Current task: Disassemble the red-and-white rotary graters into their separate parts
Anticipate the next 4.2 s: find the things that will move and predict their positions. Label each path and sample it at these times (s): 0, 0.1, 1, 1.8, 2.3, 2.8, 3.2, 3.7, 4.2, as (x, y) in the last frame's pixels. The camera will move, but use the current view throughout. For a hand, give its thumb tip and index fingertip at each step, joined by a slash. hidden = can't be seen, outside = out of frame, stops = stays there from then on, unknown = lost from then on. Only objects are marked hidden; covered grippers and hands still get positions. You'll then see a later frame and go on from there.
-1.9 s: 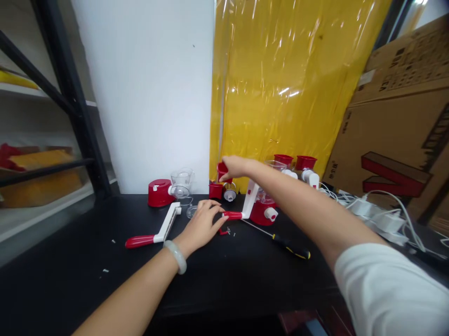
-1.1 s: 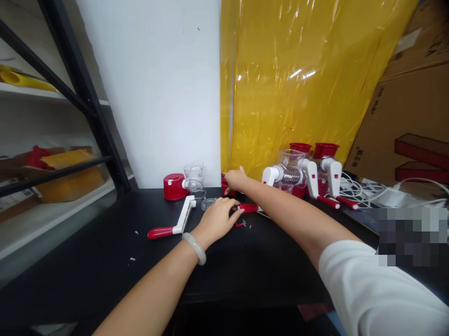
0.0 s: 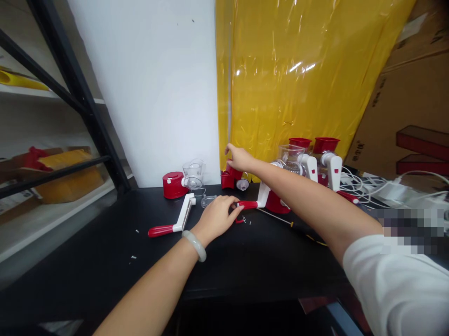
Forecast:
red plastic food pusher: (233, 174) (232, 174) hidden (225, 179) (229, 177) stops
white crank with red grip: (262, 197) (262, 197) (262, 197) (262, 197) (262, 197) (261, 186) (267, 166) stops
clear plastic grater housing: (290, 161) (290, 161) (290, 161) (290, 161) (290, 161) (297, 165) (301, 165) stops
left hand: (242, 206)/(240, 206) (242, 206)/(240, 206) (242, 207)/(241, 207) (242, 207)/(241, 206) (242, 201)/(239, 190) (272, 170)/(265, 164) (277, 162)/(271, 168) (272, 159)/(269, 167) (273, 158)/(270, 166)
right hand: (228, 162)/(225, 155) (226, 163)/(225, 160) (220, 185)/(220, 179) (232, 190)/(228, 184) (314, 154)/(314, 153) (295, 175)/(293, 173) stops

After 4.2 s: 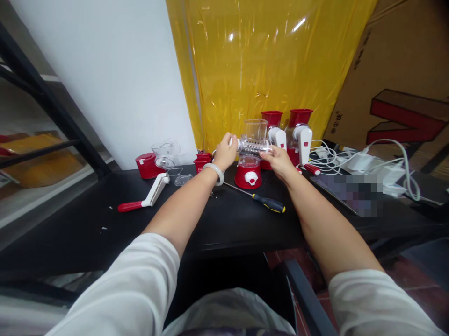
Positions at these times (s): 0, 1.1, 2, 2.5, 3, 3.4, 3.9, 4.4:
white crank with red grip: (233, 144) (232, 143) (232, 147) (230, 148) (177, 154) (168, 170) (177, 196) (181, 199)
metal grater drum with white hub: (253, 147) (252, 146) (250, 148) (251, 149) (262, 144) (248, 147) (259, 148) (278, 145)
left hand: (236, 135)/(236, 143) (235, 138)/(235, 145) (230, 137)/(232, 145) (228, 139)/(231, 146) (178, 123)/(188, 132) (175, 115)/(188, 138) (192, 178)/(185, 170) (191, 184)/(190, 183)
right hand: (257, 153)/(260, 152) (256, 153)/(258, 151) (254, 154)/(256, 152) (254, 155)/(257, 152) (259, 152)/(261, 150) (254, 154)/(256, 150) (272, 145)/(272, 146) (293, 136)/(292, 138)

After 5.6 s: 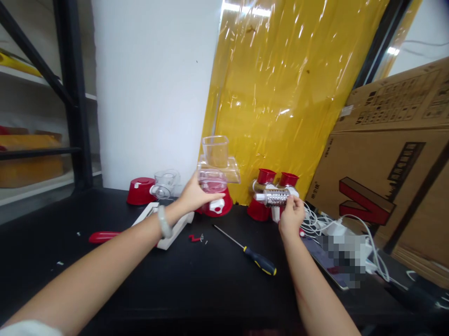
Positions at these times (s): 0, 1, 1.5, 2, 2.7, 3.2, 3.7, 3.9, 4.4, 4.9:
metal grater drum with white hub: (274, 197) (227, 202) (225, 202) (226, 202) stops
clear plastic grater housing: (217, 166) (184, 171) (186, 172) (234, 210) (240, 211) (242, 213) (243, 209) (243, 210) (232, 212) (258, 188)
red grater base with white knob: (215, 203) (171, 212) (172, 214) (219, 254) (227, 250) (232, 244) (232, 245) (232, 245) (234, 247) (234, 241)
black and yellow screwdriver: (246, 249) (246, 249) (246, 249) (240, 246) (260, 227) stops
left hand: (224, 196)/(213, 175) (187, 199)/(176, 180) (189, 202)/(178, 182) (233, 243)/(223, 212) (221, 254)/(226, 225) (223, 251)/(228, 231) (222, 252)/(229, 233) (221, 252)/(229, 232) (221, 248)/(226, 247) (227, 267)/(223, 211)
right hand: (288, 196)/(284, 196) (223, 201)/(230, 193) (223, 208)/(223, 192) (222, 176)/(227, 168) (233, 189)/(236, 183) (235, 188)/(235, 183) (234, 195)/(231, 183) (236, 196)/(229, 181) (234, 207)/(224, 181) (259, 178)/(261, 160)

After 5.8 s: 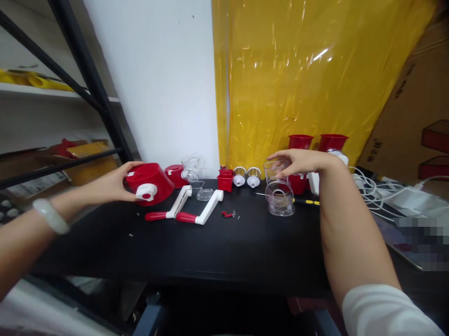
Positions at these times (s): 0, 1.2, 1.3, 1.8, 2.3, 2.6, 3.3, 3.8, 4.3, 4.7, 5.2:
white crank with red grip: (206, 212) (206, 212) (206, 212) (206, 212) (207, 212) (207, 212) (209, 207) (206, 199) stops
clear plastic grater housing: (279, 189) (273, 180) (274, 178) (274, 174) (272, 174) stops
red grater base with white knob: (150, 184) (162, 190) stops
black and yellow screwdriver: (294, 200) (294, 200) (294, 200) (294, 200) (294, 200) (294, 200) (294, 200) (294, 200) (286, 198) (277, 196) (266, 190)
right hand: (276, 178)/(264, 161) (276, 175)/(266, 156) (276, 173)/(267, 154) (275, 170)/(270, 152) (273, 171)/(272, 154) (274, 168)/(271, 155) (260, 172)/(259, 168) (282, 197)/(280, 194) (295, 201)/(289, 199) (282, 199)/(278, 199) (268, 196)/(267, 190)

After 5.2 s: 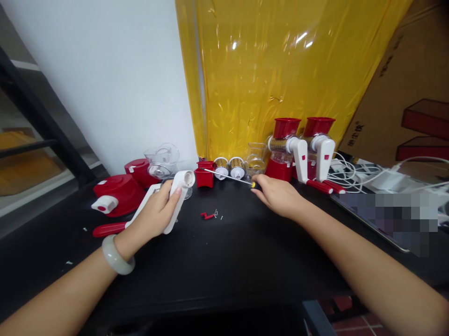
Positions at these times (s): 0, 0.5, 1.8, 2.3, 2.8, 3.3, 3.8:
white crank with red grip: (176, 201) (171, 199) (174, 201) (175, 200) (175, 199) (159, 185) (154, 186)
left hand: (181, 189)/(182, 190) (172, 186)/(173, 183) (175, 190)/(175, 177) (176, 191)/(175, 176) (175, 191)/(174, 176) (173, 193)/(157, 174) (173, 193)/(137, 167)
right hand: (254, 190)/(252, 183) (257, 186)/(254, 179) (256, 193)/(256, 184) (257, 192)/(256, 184) (255, 194)/(256, 185) (257, 200)/(257, 189) (256, 199)/(255, 188)

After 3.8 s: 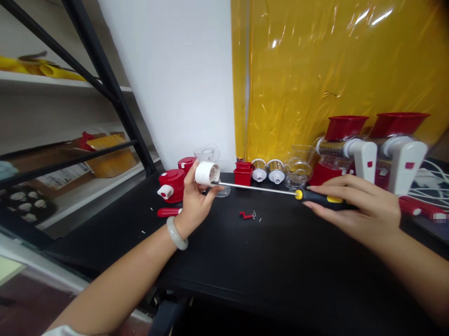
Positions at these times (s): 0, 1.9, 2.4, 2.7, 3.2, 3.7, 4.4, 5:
white crank with red grip: (205, 179) (231, 208) (230, 206) (231, 206) (230, 206) (230, 205) (227, 202) (228, 201)
black and yellow screwdriver: (296, 194) (298, 184) (299, 182) (299, 181) (299, 180) (298, 175) stops
left hand: (221, 187)/(195, 162) (245, 188)/(238, 175) (245, 189)/(238, 171) (245, 190)/(239, 171) (245, 190)/(237, 171) (244, 186)/(234, 169) stops
right hand: (307, 204)/(308, 192) (320, 172)/(323, 183) (336, 158)/(320, 178) unknown

